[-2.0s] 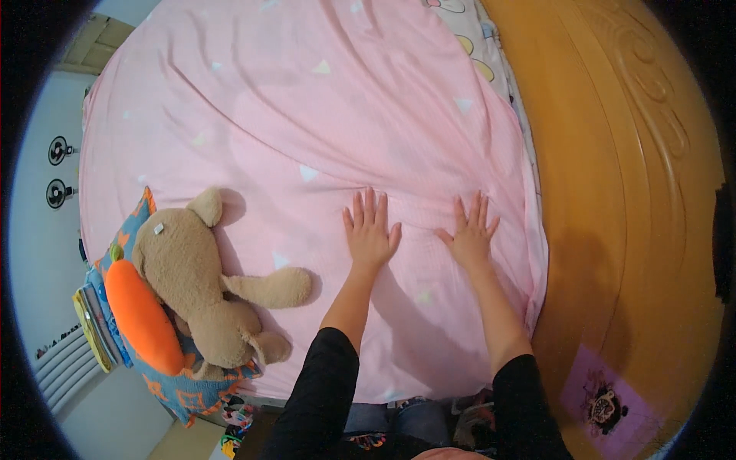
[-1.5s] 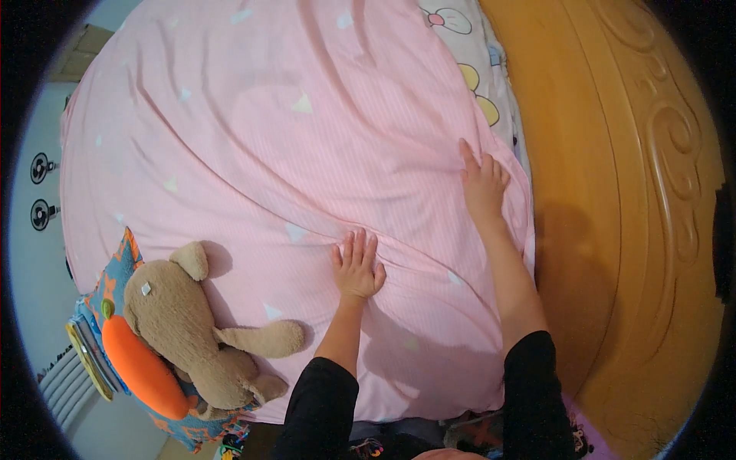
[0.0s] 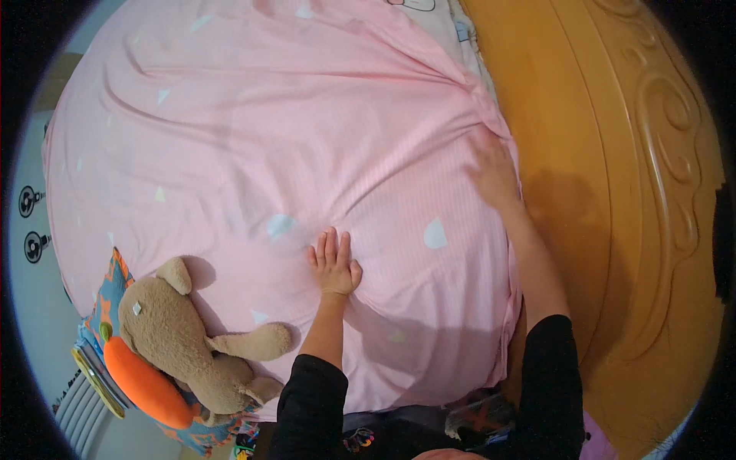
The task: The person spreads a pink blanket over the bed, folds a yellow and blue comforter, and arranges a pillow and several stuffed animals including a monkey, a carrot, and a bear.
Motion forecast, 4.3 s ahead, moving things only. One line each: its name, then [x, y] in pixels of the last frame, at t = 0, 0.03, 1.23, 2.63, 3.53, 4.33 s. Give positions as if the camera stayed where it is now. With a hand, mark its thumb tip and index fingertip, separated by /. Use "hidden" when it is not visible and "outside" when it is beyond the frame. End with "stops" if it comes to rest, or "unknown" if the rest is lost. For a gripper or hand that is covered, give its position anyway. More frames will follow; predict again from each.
pink blanket: [276, 195] [280, 192] [277, 196] [314, 230] [323, 244] [337, 253]
left hand: [352, 261]/[347, 234] [353, 260]/[348, 233] [352, 259]/[346, 232] [443, 316]/[451, 294] [433, 313]/[445, 291] [443, 384]/[459, 369]
right hand: [467, 167]/[471, 138] [474, 161]/[478, 133] [458, 203]/[470, 175] [475, 276]/[496, 254] [476, 314]/[499, 298] [481, 350]/[499, 340]

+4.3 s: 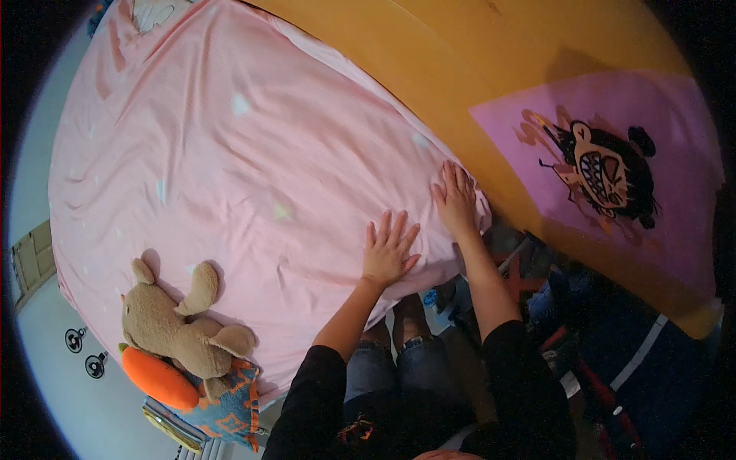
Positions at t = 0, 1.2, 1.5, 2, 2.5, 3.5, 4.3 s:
pink blanket: [173, 172] [176, 175] [174, 180] [217, 198] [236, 201] [204, 193] [156, 187]
left hand: [417, 256]/[418, 225] [394, 295]/[392, 259] [383, 311]/[375, 285] [337, 346]/[322, 341] [328, 353]/[322, 345] [334, 357]/[318, 346] [296, 360]/[277, 350]
right hand: [436, 189]/[450, 164] [429, 252]/[432, 247] [437, 269]/[441, 268] [376, 317]/[372, 308] [377, 309]/[378, 306] [372, 295]/[355, 266] [356, 308]/[351, 278]

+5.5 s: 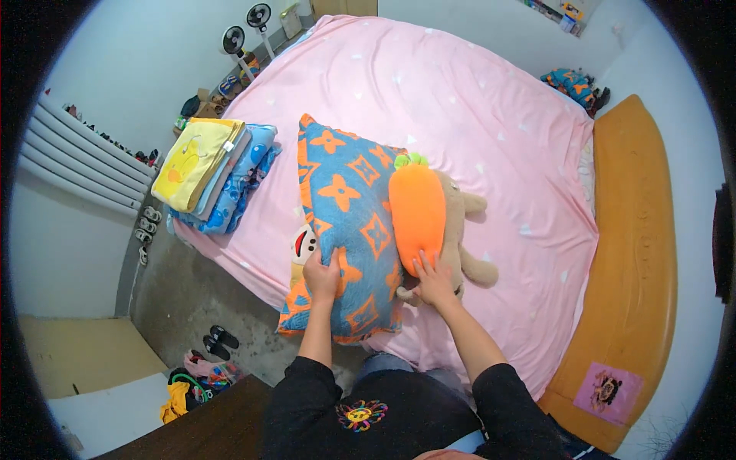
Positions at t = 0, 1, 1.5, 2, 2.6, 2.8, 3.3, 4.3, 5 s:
blue and orange patterned pillow: [348, 224] [499, 265] [507, 306] [516, 307] [571, 299] [555, 291] [560, 292] stops
tan plush dog: [453, 230] [453, 230] [453, 230] [453, 230] [453, 230] [453, 230] [453, 230] [437, 237] [458, 261]
orange plush carrot: [416, 216] [394, 221] [384, 223] stops
left hand: [335, 250]/[331, 250] [488, 309]/[485, 297] [476, 322]/[466, 317] [486, 325]/[473, 308] [546, 316]/[541, 292] [534, 319]/[526, 295] [524, 328]/[523, 307] [423, 303]/[412, 280] [453, 322]/[461, 311]
right hand: [416, 292]/[416, 260] [540, 293]/[535, 287] [531, 347]/[528, 347] [539, 329]/[542, 324] [594, 314]/[603, 307] [563, 320]/[575, 315] [531, 342]/[551, 324] [435, 298]/[451, 277] [476, 308]/[476, 303]

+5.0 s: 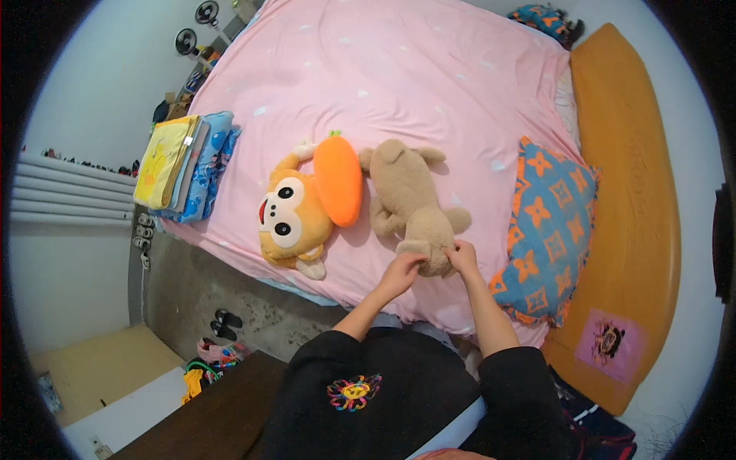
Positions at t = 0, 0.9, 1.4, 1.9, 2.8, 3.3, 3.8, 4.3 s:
blue and orange patterned pillow: [552, 230] [552, 230] [552, 230] [552, 230] [552, 230] [552, 230] [549, 225] [557, 211]
tan plush dog: [414, 205] [454, 272] [451, 291] [451, 276] [495, 281] [513, 269] [542, 256] [542, 256]
left hand: [416, 270]/[423, 257] [449, 292]/[465, 284] [449, 265]/[462, 250] [440, 280]/[440, 241] [475, 286]/[486, 254] [519, 270]/[519, 257] [527, 225]/[514, 215] [530, 206]/[525, 190]
right hand: [445, 253]/[446, 248] [480, 317]/[489, 287] [479, 315]/[497, 272] [455, 312]/[493, 268] [491, 300]/[522, 274] [526, 300]/[525, 307] [525, 301]/[515, 304] [534, 275]/[531, 276]

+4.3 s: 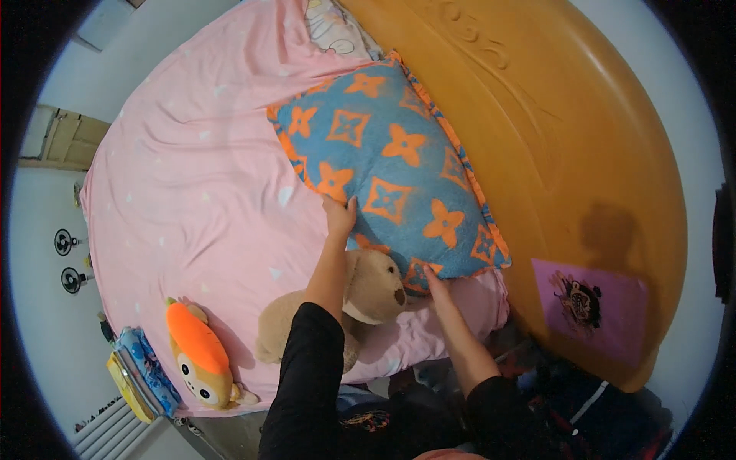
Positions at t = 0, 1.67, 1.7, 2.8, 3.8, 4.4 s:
blue and orange patterned pillow: [388, 172] [373, 181] stops
tan plush dog: [351, 305] [495, 391] [505, 387] [513, 321] [500, 318] [500, 318]
left hand: [350, 200]/[332, 188] [474, 391]/[488, 348] [485, 388]/[502, 345] [471, 334]/[479, 296] [216, 387]/[203, 373] [224, 391]/[205, 396]
right hand: [421, 266]/[423, 263] [503, 413]/[549, 385] [513, 412]/[559, 385] [514, 343]/[562, 341] [230, 393]/[216, 372] [237, 376]/[222, 350]

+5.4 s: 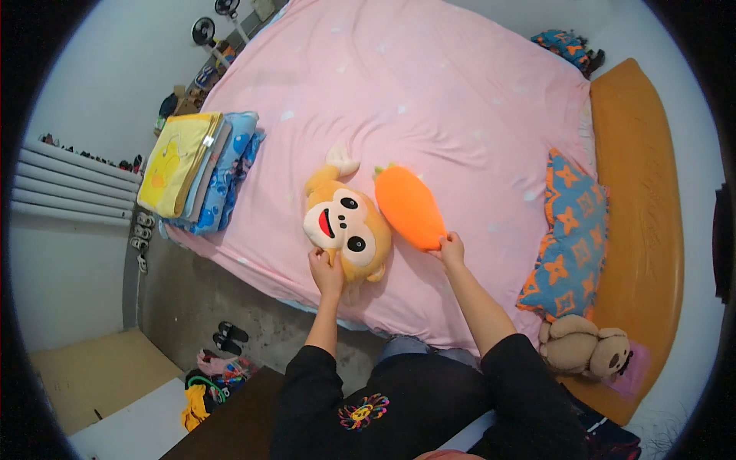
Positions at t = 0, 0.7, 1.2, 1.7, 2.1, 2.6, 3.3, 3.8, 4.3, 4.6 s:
orange plush carrot: [409, 207] [510, 276] [505, 269] [500, 262] [500, 262] [500, 262] [500, 262] [494, 256] [487, 259] [488, 264]
yellow plush monkey: [346, 228] [478, 236] [556, 266] [631, 262] [608, 261] [616, 253] [618, 244] stops
left hand: [335, 255]/[327, 253] [433, 262]/[433, 252] [530, 286]/[530, 276] [597, 302]/[604, 287] [571, 310]/[574, 290] [582, 300]/[573, 289] [565, 303]/[561, 297] [500, 273]/[486, 250] [481, 273]/[464, 260] [473, 274]/[465, 258]
right hand: [438, 237]/[437, 235] [532, 285]/[516, 277] [577, 294]/[583, 286] [646, 281]/[657, 277] [618, 280]/[625, 285] [630, 266]/[636, 264] [613, 273]/[624, 265] [553, 269]/[567, 253] [493, 301]/[502, 283] [506, 289]/[507, 281]

